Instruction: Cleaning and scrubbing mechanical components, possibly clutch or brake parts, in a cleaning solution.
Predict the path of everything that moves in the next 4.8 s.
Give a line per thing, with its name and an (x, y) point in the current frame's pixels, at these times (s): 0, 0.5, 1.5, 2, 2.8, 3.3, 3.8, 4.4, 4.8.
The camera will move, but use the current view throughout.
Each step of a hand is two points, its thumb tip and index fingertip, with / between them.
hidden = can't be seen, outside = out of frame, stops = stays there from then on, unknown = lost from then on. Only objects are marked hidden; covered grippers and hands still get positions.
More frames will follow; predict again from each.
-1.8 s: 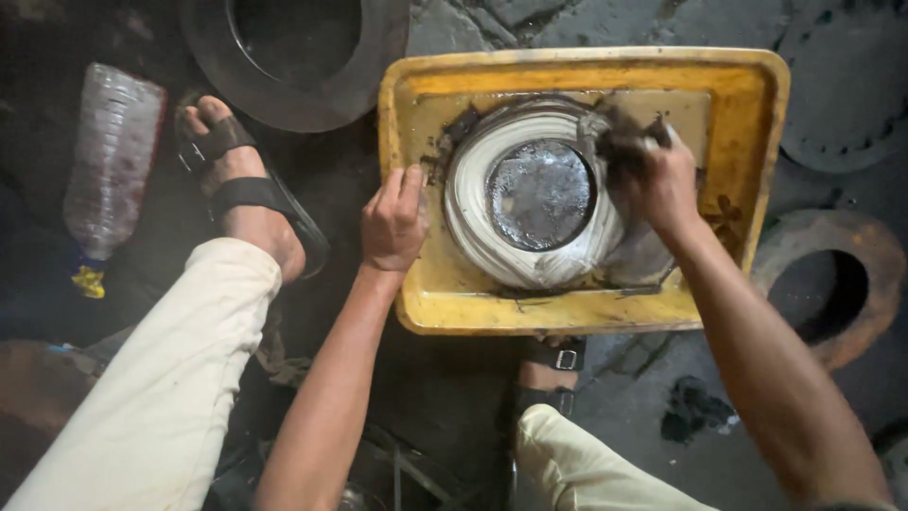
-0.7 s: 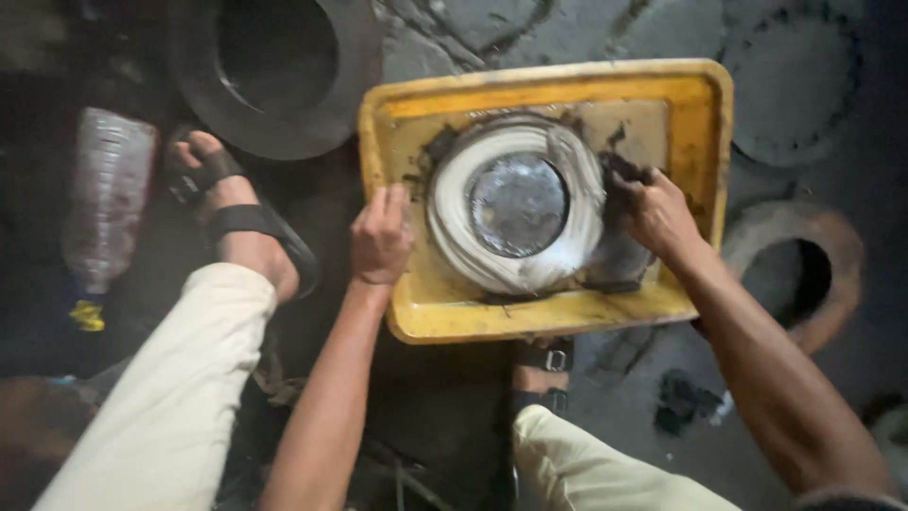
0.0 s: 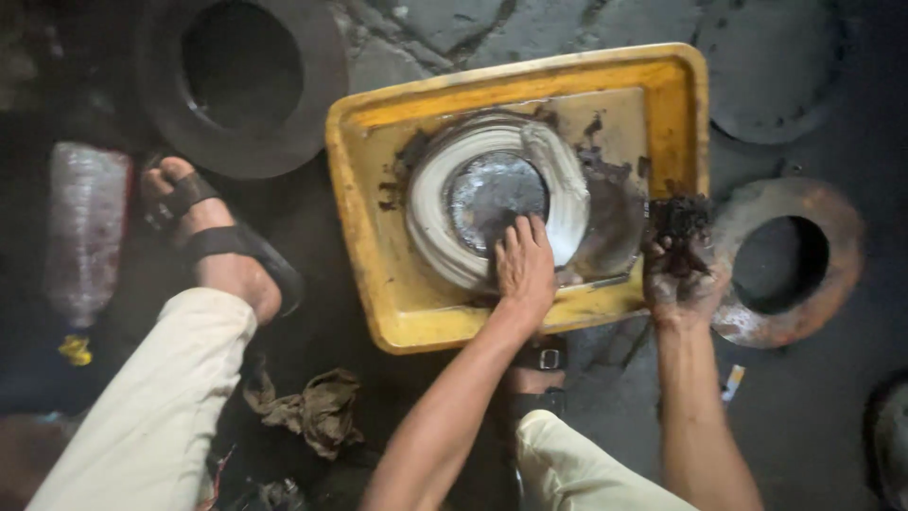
metal clutch pressure plate with three lugs: (498, 203) (507, 202) (517, 230) (492, 220) (499, 221) (492, 217) (491, 206) (491, 211) (484, 218)
dark scrubbing pad: (680, 221) (699, 236) (503, 162) (464, 171) (458, 168) (429, 263) (446, 286) (495, 293) (454, 292)
left hand: (550, 261)/(536, 216) (559, 260)/(548, 229) (399, 190)/(458, 204) (388, 186)/(439, 184) (381, 183)/(434, 186) (383, 185)/(427, 188) (381, 192)/(427, 187) (381, 195)/(423, 193) (379, 186)/(425, 195)
right hand: (697, 237)/(696, 218) (708, 261)/(707, 240) (493, 183)/(489, 159) (462, 196)/(454, 178) (437, 193)/(438, 166) (422, 271)/(415, 237) (443, 317)/(432, 280) (494, 310)/(474, 298) (474, 301)/(456, 283)

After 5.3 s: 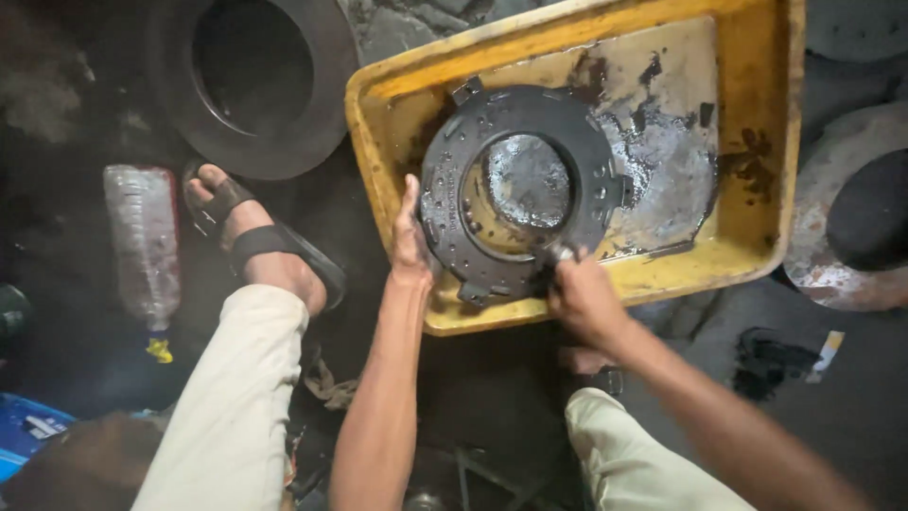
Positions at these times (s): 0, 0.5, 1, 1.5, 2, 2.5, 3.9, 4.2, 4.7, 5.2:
metal clutch pressure plate with three lugs: (518, 193) (518, 195) (514, 194) (513, 200) (512, 201) (506, 200) (513, 192) (515, 192) (494, 193) (487, 190)
dark scrubbing pad: (555, 260) (574, 247) (608, 195) (560, 123) (576, 145) (594, 174) (709, 170) (710, 171) (701, 125) (667, 214)
left hand: (409, 182)/(451, 175) (407, 189)/(447, 179) (409, 188)/(450, 178) (407, 187)/(452, 177) (405, 192)/(446, 182) (406, 190)/(451, 180) (410, 186)/(452, 175) (413, 186)/(451, 175) (398, 168)/(446, 160) (413, 145)/(466, 145)
right hand: (566, 287)/(569, 272) (580, 265)/(579, 243) (611, 215)/(603, 187) (559, 144)/(546, 115) (576, 164)/(573, 136) (606, 188)/(594, 158) (764, 106)/(743, 169) (757, 111)/(742, 169) (685, 139)/(695, 116) (675, 227)/(662, 203)

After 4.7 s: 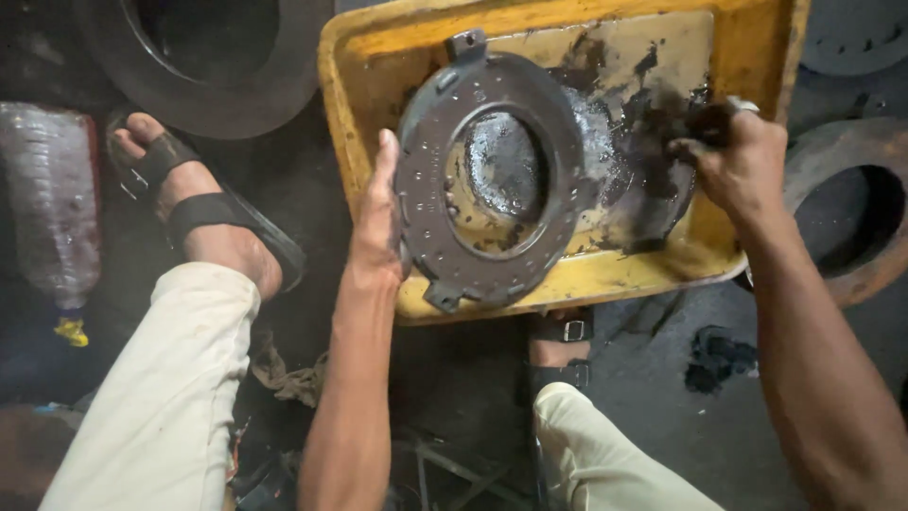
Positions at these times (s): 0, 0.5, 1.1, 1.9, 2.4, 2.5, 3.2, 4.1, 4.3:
metal clutch pressure plate with three lugs: (491, 179) (497, 178) (532, 176) (526, 162) (551, 155) (542, 145) (570, 163) (591, 166) (597, 170)
dark scrubbing pad: (704, 128) (654, 215) (655, 103) (580, 222) (536, 242) (568, 230) (599, 84) (580, 198) (605, 113)
left hand: (385, 140)/(439, 135) (418, 116)/(474, 123) (491, 113)/(522, 138) (505, 88)/(520, 130) (523, 69)/(536, 112) (524, 58)/(534, 114) (540, 42)/(562, 71) (555, 58)/(577, 95) (559, 62)/(586, 94)
right hand: (685, 140)/(699, 117) (659, 229)/(650, 204) (654, 132)/(649, 106) (604, 249)/(598, 233) (540, 263)/(526, 252) (583, 269)/(566, 253) (574, 89)/(575, 66) (556, 181)/(573, 164) (579, 124)/(589, 105)

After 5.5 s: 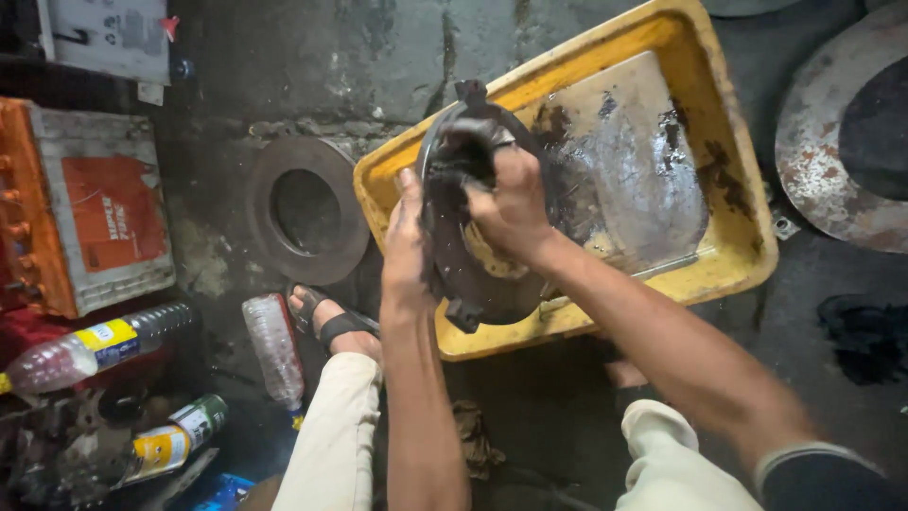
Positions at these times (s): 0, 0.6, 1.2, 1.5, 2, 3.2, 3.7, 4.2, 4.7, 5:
dark scrubbing pad: (465, 150) (483, 271) (493, 277) (514, 297) (544, 281) (573, 247) (568, 227) (577, 235) (583, 216) (589, 232)
left hand: (401, 178)/(448, 173) (389, 178)/(433, 163) (397, 179)/(430, 167) stops
right hand: (467, 195)/(457, 168) (486, 271)/(456, 255) (498, 286)/(464, 282) (510, 302)/(481, 293) (535, 298)/(514, 287) (569, 259)/(553, 249) (562, 243)/(556, 232) (566, 233)/(558, 219) (575, 221)/(570, 208) (584, 231)/(573, 216)

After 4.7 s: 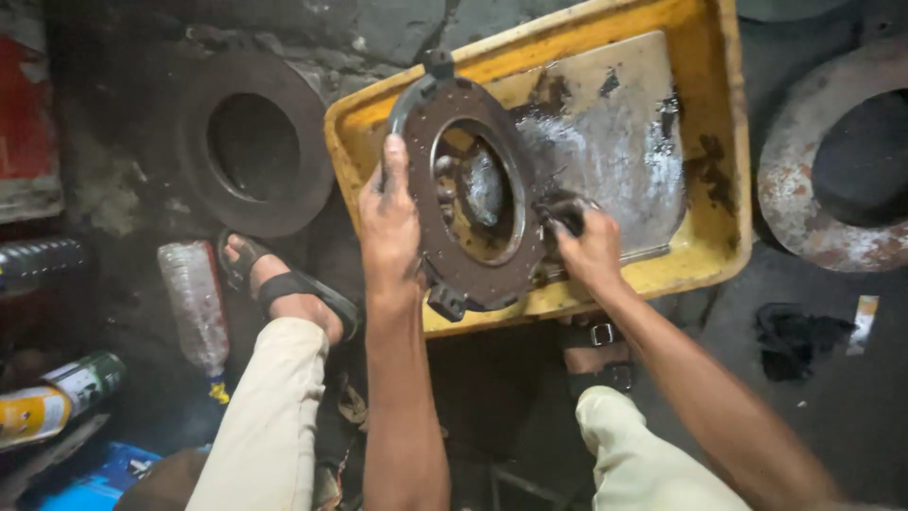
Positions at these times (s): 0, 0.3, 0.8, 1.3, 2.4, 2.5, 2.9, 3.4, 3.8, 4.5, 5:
metal clutch pressure plate with three lugs: (467, 192) (468, 197) (467, 188) (472, 195) (470, 200) (462, 189) (460, 205) (467, 203) (470, 200) (474, 212) (464, 201)
dark scrubbing pad: (565, 214) (568, 232) (568, 187) (552, 154) (476, 91) (467, 76) (445, 122) (443, 89) (444, 76) (489, 78) (516, 125)
left hand: (392, 142)/(431, 143) (390, 141)/(430, 142) (393, 138)/(435, 148) (404, 140)/(428, 143) (387, 146)/(418, 147) (384, 147)/(418, 157) (381, 149)/(417, 149) (385, 149)/(424, 166) (383, 157)/(423, 163) (398, 186)/(436, 156) (419, 174)/(435, 142)
right hand: (556, 219)/(553, 204) (563, 229)/(555, 213) (562, 202)/(559, 189) (538, 161)/(534, 149) (468, 90)/(463, 66) (473, 91)/(470, 65) (447, 111)/(446, 94) (439, 107)/(430, 85) (457, 92)/(451, 83) (499, 133)/(473, 113) (504, 121)/(500, 112)

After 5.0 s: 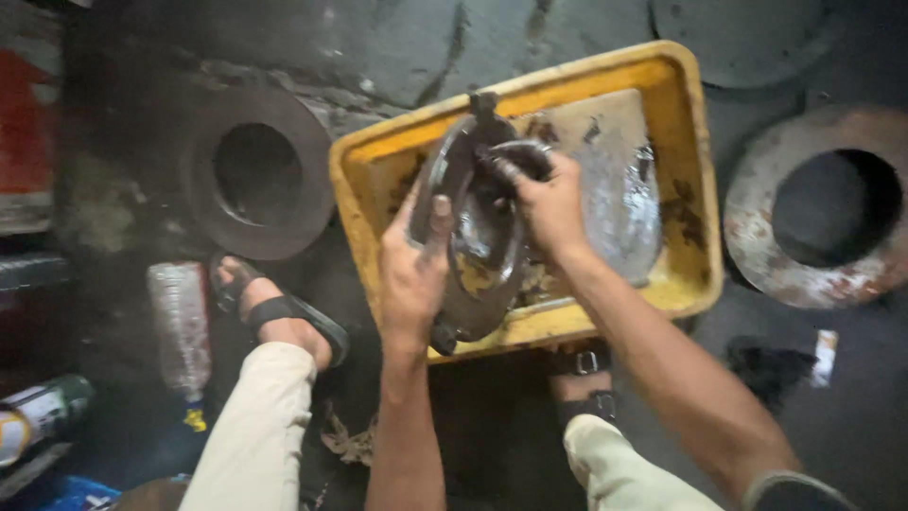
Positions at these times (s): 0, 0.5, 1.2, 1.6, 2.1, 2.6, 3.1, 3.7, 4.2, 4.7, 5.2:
metal clutch pressure plate with three lugs: (472, 226) (493, 212) (484, 209) (506, 246) (517, 237) (520, 236) (527, 234) (531, 234) (533, 236) (519, 245) (522, 246)
dark scrubbing pad: (516, 162) (519, 283) (532, 262) (560, 262) (552, 223) (558, 205) (561, 197) (544, 219) (580, 166) (570, 149) (546, 160)
left hand: (437, 197)/(445, 171) (455, 178)/(455, 159) (455, 164)/(460, 157) (486, 178)/(489, 159) (519, 195)/(509, 160) (525, 192)/(512, 159) (529, 192)/(513, 158) (528, 191)/(520, 164) (515, 195)/(511, 166) (499, 205)/(494, 181) (503, 209)/(491, 179)
right hand: (506, 158)/(503, 150) (515, 283)/(494, 264) (532, 264)/(521, 247) (572, 235)/(558, 232) (560, 217)/(550, 209) (554, 214)/(559, 213) (545, 213)/(542, 197) (534, 221)/(529, 210) (563, 169)/(567, 156) (556, 162)/(559, 146) (541, 172)/(545, 165)

